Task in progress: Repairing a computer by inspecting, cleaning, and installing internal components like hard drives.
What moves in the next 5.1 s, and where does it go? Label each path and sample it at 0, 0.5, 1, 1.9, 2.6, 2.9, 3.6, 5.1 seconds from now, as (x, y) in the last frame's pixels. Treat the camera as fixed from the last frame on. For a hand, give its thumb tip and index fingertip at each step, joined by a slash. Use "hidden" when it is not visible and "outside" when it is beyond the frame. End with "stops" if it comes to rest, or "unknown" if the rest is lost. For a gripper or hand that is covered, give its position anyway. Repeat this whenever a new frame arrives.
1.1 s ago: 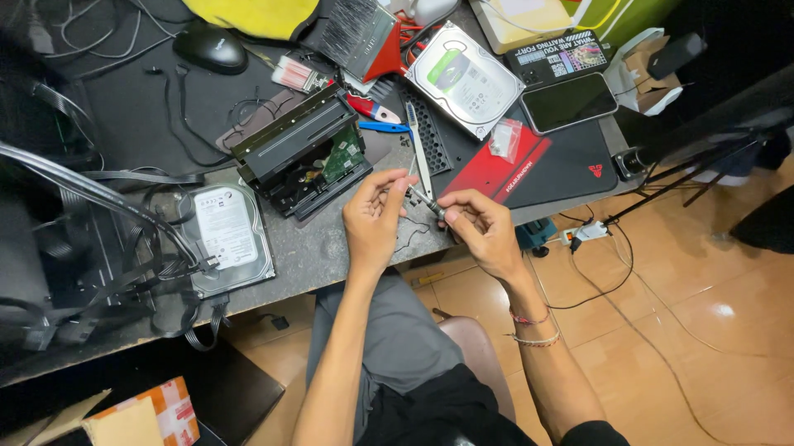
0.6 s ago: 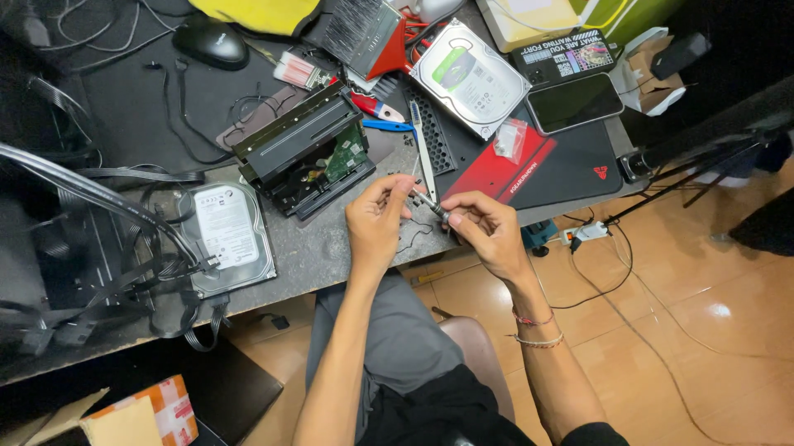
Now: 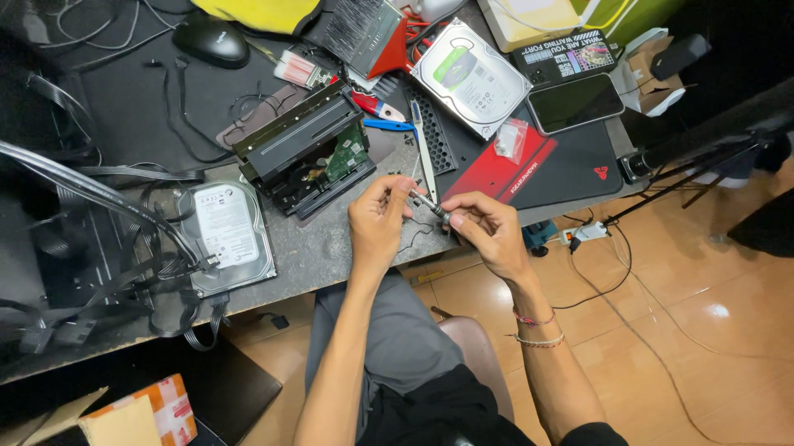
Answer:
gray precision screwdriver: (440, 213) (440, 214) (439, 217) (429, 206) (436, 210) (410, 219) (393, 231) (377, 236)
left hand: (405, 178)/(415, 186) (408, 180)/(415, 189) (412, 181)/(413, 197) (414, 171)/(419, 191) (435, 175)/(430, 192) (399, 179)/(406, 199) (387, 188)/(397, 208) (384, 196)/(399, 217)
right hand: (451, 217)/(443, 206) (450, 218)/(445, 206) (450, 222)/(445, 210) (458, 185)/(459, 180) (469, 164)/(468, 161) (446, 175)/(446, 172) (422, 177)/(415, 175) (411, 181)/(409, 172)

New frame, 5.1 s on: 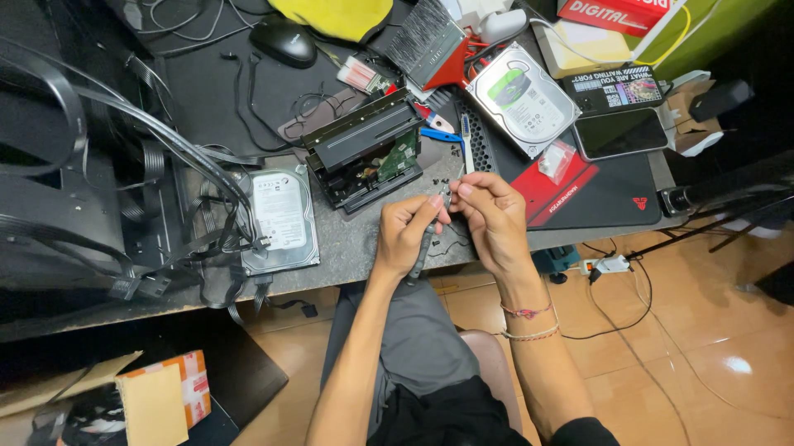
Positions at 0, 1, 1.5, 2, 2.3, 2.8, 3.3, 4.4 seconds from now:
left hand: (440, 197)/(450, 219) (441, 196)/(450, 222) (440, 198)/(449, 222) (441, 199)/(449, 222) (440, 198)/(450, 222) (440, 196)/(449, 219) (441, 197)/(454, 217) (430, 187)/(442, 199)
right hand: (464, 187)/(462, 178) (455, 186)/(463, 173) (454, 186)/(461, 172) (453, 186)/(460, 172) (452, 185)/(460, 174) (458, 182)/(463, 176) (451, 183)/(456, 163) (440, 198)/(445, 183)

